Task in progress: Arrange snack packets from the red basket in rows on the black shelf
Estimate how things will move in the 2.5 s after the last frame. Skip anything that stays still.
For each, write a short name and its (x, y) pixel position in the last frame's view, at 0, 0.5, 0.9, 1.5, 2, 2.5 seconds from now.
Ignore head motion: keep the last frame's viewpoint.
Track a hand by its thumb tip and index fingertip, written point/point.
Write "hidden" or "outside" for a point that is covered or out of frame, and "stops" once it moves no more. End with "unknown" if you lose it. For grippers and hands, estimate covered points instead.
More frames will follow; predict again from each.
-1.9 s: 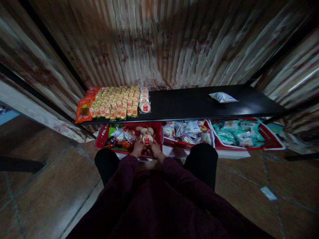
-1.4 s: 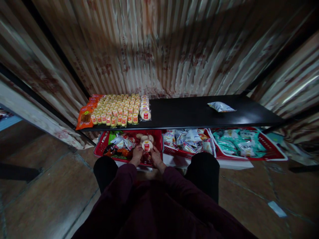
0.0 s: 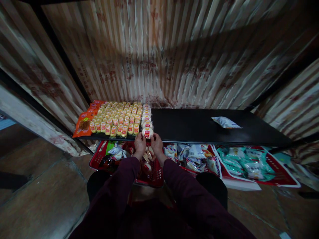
right hand: (152, 136)/(152, 134) (152, 133)/(151, 132) (151, 132)/(154, 127) (147, 130)/(150, 125) stops

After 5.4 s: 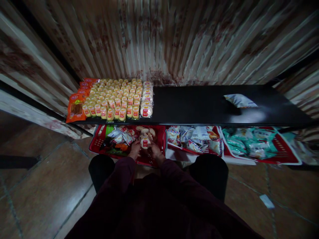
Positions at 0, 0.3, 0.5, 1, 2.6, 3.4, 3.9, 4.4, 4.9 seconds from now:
round white snack packet with red label: (146, 142) (146, 141) (145, 141) (146, 140) (146, 139) (141, 142) (144, 140) (145, 138) (147, 129)
left hand: (142, 145)/(142, 142) (144, 144)/(142, 141) (143, 144)/(142, 140) (144, 143)/(143, 138) (142, 136)/(145, 138) (135, 136)/(144, 136) (141, 136)/(144, 136) (143, 141)/(142, 136) (144, 132)/(141, 128)
right hand: (146, 145)/(146, 141) (147, 143)/(147, 141) (147, 144)/(147, 140) (149, 142)/(150, 136) (149, 138)/(147, 136) unknown

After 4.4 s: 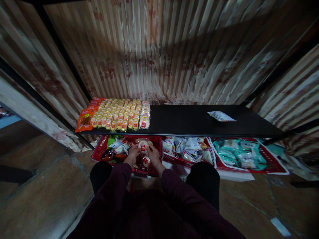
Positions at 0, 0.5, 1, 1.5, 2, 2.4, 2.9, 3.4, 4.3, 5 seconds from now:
round white snack packet with red label: (143, 146) (144, 137) (144, 130) (145, 128) (145, 127) stops
left hand: (141, 149)/(140, 145) (142, 140)/(140, 137) (141, 132)/(140, 130) (140, 130)/(140, 128) (141, 131)/(141, 126) (143, 131)/(145, 126) stops
right hand: (146, 146)/(145, 145) (149, 138)/(148, 136) (148, 131)/(148, 129) (149, 129)/(149, 127) (148, 128)/(148, 127) (148, 127)/(148, 125) (148, 126)/(148, 124) (148, 126)/(148, 124) (148, 129)/(150, 125) (149, 129)/(150, 124)

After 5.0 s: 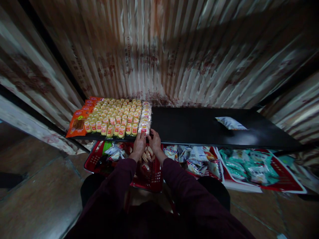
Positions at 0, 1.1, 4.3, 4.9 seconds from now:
left hand: (145, 138)/(145, 133) (144, 142)/(147, 138) (138, 164)/(137, 161) (139, 167)/(139, 163)

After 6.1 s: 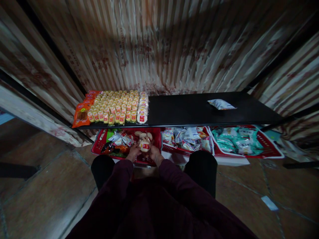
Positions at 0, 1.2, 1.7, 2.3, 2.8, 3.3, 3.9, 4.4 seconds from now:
round white snack packet with red label: hidden (146, 139) (152, 132) (158, 118) (160, 111) (160, 106) (157, 100) (155, 98)

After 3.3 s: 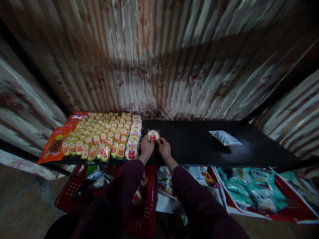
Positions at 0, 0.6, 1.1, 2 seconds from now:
round white snack packet with red label: (154, 136) (151, 128) (148, 124) (148, 121)
left hand: (150, 140)/(150, 136) (150, 132)/(149, 127) (153, 130)/(152, 126) (150, 125)/(152, 123)
right hand: (157, 139)/(156, 139) (154, 131)/(154, 132) (152, 127)/(152, 127) (151, 123)/(152, 123)

